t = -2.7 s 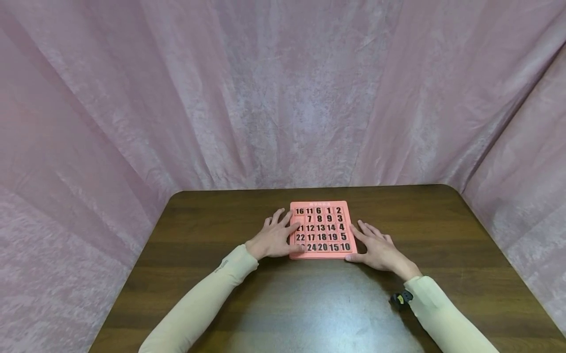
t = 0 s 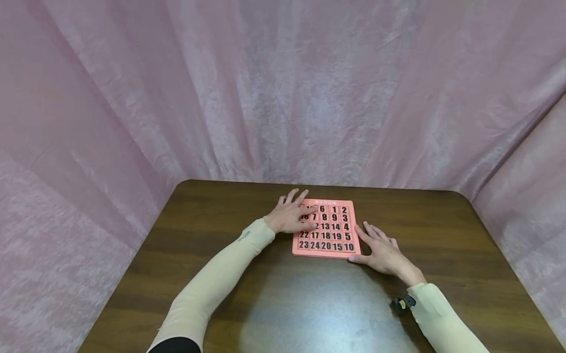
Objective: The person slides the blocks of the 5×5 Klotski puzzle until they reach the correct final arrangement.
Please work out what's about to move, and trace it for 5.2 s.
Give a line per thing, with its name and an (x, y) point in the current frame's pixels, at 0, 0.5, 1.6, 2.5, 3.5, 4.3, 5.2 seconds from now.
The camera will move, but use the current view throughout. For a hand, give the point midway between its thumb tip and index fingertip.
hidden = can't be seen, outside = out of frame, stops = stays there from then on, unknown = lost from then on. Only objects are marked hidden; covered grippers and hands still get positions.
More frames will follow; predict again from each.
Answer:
left hand: (314, 215) (311, 215) (315, 217) (338, 215) (326, 215) (348, 217) unknown

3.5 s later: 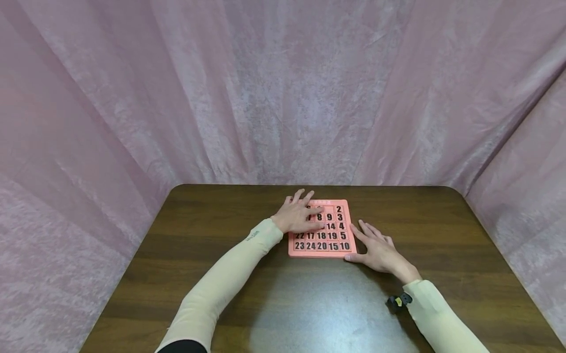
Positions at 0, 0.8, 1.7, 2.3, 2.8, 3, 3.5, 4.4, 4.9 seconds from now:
left hand: (321, 215) (343, 217) unknown

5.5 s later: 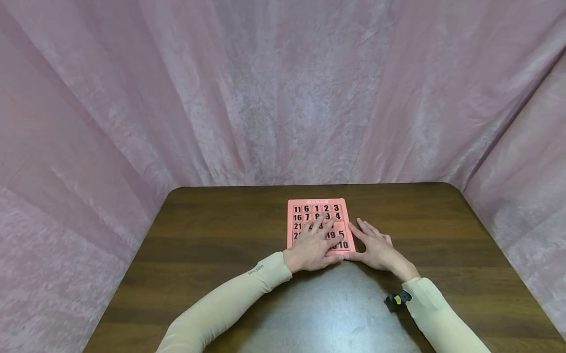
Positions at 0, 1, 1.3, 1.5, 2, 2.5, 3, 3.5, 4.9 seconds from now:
pink number 15 tile: (332, 245) (332, 245) (332, 245) (332, 245) (332, 245) (332, 245) (335, 246) (343, 246) (344, 245)
left hand: (342, 245) (336, 233) (342, 251) (341, 254) (339, 247) (335, 239) (326, 252) (335, 252) (318, 251)

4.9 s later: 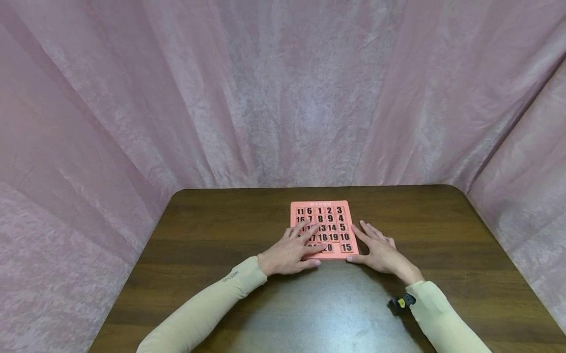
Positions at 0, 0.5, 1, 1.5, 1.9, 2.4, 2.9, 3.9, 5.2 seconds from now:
left hand: (320, 253) (328, 253) (322, 251) (311, 252) (315, 252) (320, 252) (296, 253) (306, 251) (303, 259)

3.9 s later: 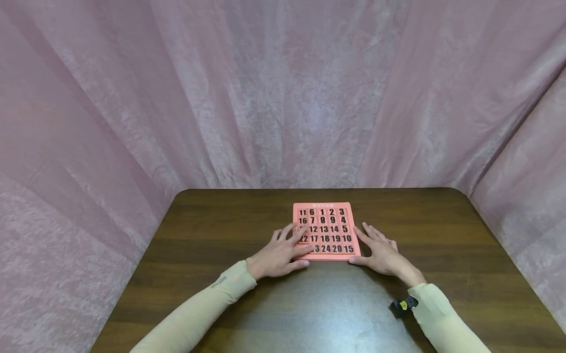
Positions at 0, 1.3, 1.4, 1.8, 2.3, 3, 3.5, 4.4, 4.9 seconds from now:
left hand: (309, 252) (305, 259) (306, 257) (305, 235) (307, 239) (305, 240) (305, 225) (308, 236) (304, 217)

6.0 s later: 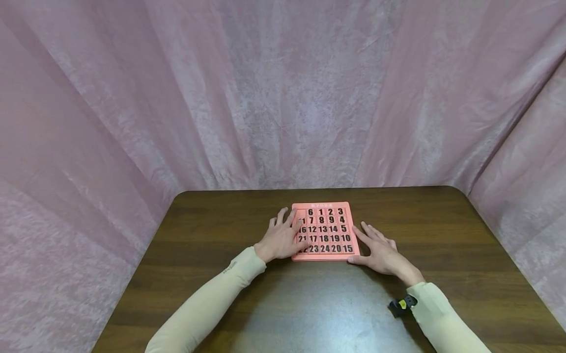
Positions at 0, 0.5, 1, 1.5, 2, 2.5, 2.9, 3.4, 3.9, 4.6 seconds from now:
left hand: (305, 229) (315, 218) stops

